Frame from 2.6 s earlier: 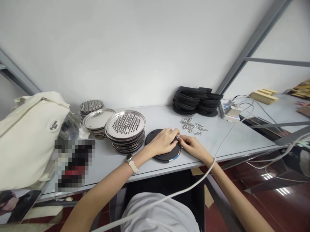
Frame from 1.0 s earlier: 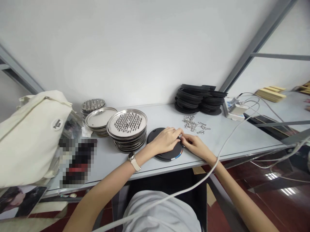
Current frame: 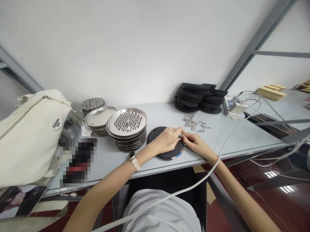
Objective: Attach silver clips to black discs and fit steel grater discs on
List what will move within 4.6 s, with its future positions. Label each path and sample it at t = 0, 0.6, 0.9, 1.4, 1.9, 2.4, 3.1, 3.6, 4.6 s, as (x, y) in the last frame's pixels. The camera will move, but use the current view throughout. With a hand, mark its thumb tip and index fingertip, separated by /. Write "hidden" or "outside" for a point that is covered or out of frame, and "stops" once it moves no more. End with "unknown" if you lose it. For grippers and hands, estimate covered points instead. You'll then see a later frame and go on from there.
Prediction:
right hand: (181, 136)/(180, 142) (181, 136)/(183, 143) (181, 136)/(184, 143) (181, 136)/(186, 143) (180, 136)/(183, 144) stops

